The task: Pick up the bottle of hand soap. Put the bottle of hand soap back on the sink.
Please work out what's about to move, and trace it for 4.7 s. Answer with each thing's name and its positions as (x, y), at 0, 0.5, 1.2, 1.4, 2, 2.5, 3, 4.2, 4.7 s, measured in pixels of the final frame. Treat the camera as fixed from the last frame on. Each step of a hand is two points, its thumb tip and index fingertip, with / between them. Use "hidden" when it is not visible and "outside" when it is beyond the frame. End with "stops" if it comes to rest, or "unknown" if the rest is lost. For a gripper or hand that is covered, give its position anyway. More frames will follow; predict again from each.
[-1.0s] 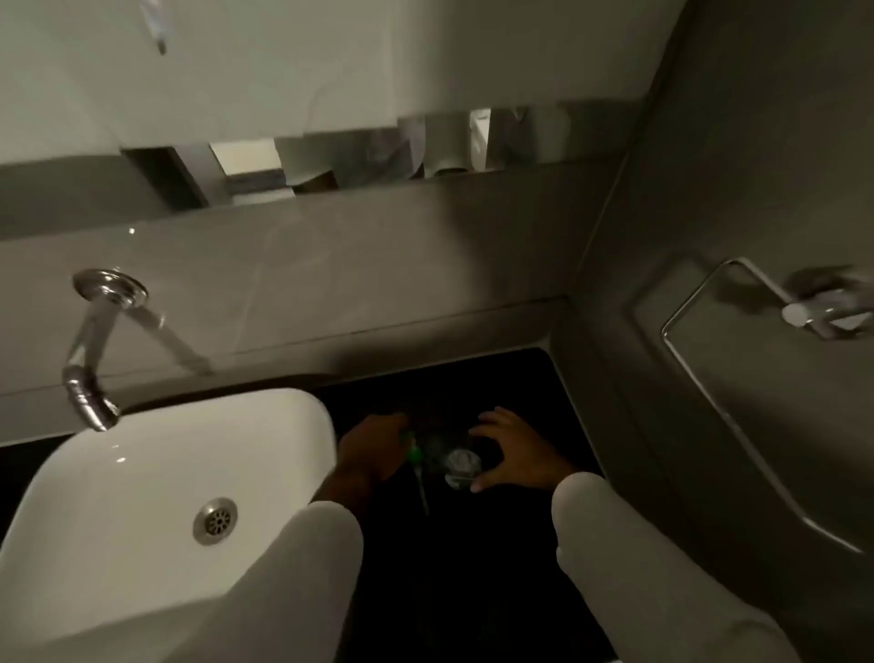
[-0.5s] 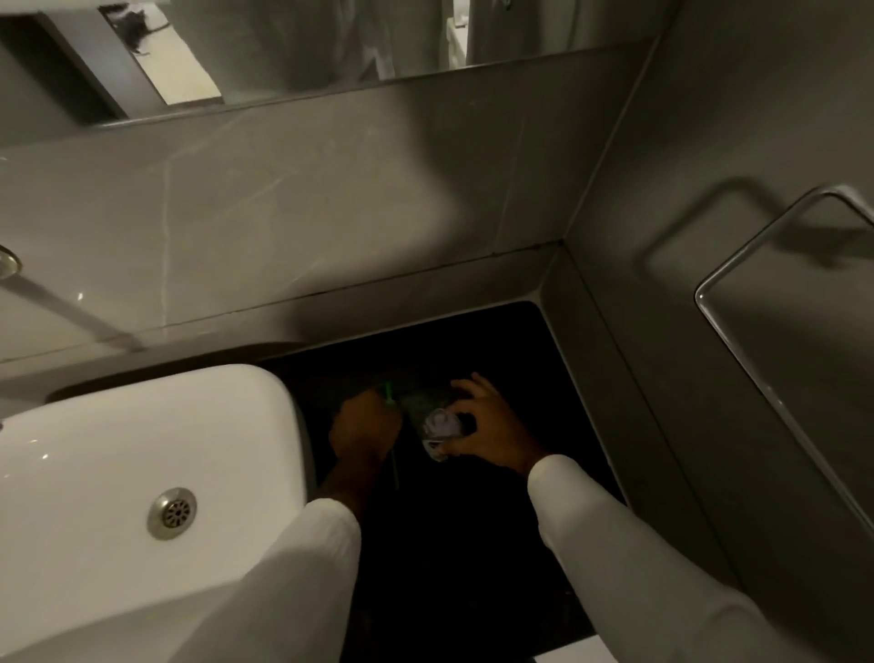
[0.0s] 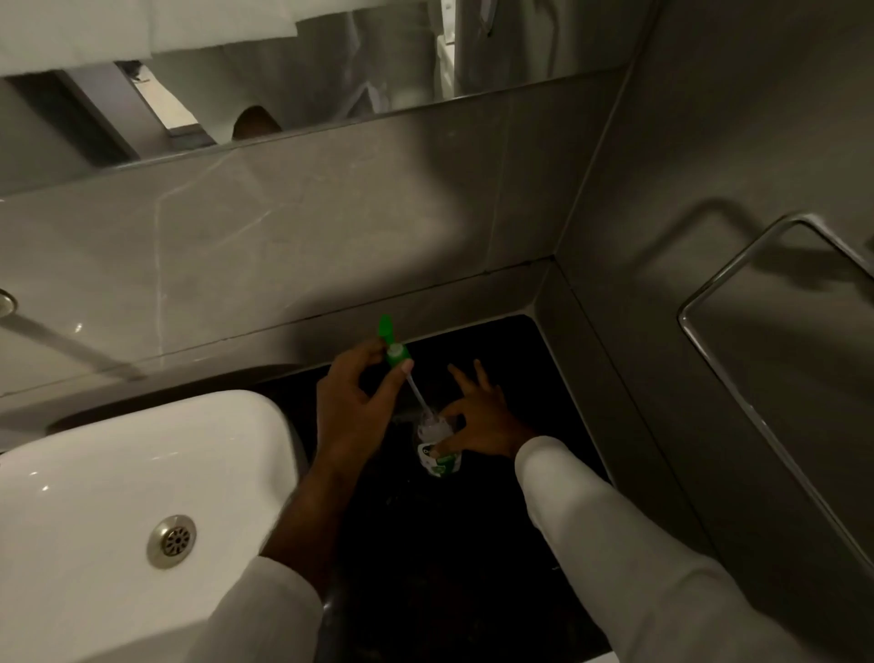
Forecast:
green soap pump with tube: (397, 355) (432, 398) (436, 416) (438, 409) (436, 410) (438, 414) (436, 416) (436, 439) (438, 466)
clear hand soap bottle: (438, 447) (440, 447) (443, 450) (443, 450) (441, 450) (442, 451) (439, 452) (440, 462) (439, 475)
left hand: (405, 365)/(390, 342) (433, 415)/(427, 404) (445, 435)/(427, 386) (434, 429)/(423, 386) (439, 422)/(431, 402) (439, 430)/(431, 418) (437, 435)/(431, 414) (430, 435)/(448, 439) (429, 459)/(454, 458)
right hand: (436, 449)/(440, 431) (435, 452)/(448, 401) (440, 453)/(445, 415) (439, 451)/(450, 405) (435, 451)/(446, 401) (437, 455)/(443, 402) (435, 456)/(444, 402) (439, 470)/(439, 440) (436, 486)/(436, 454)

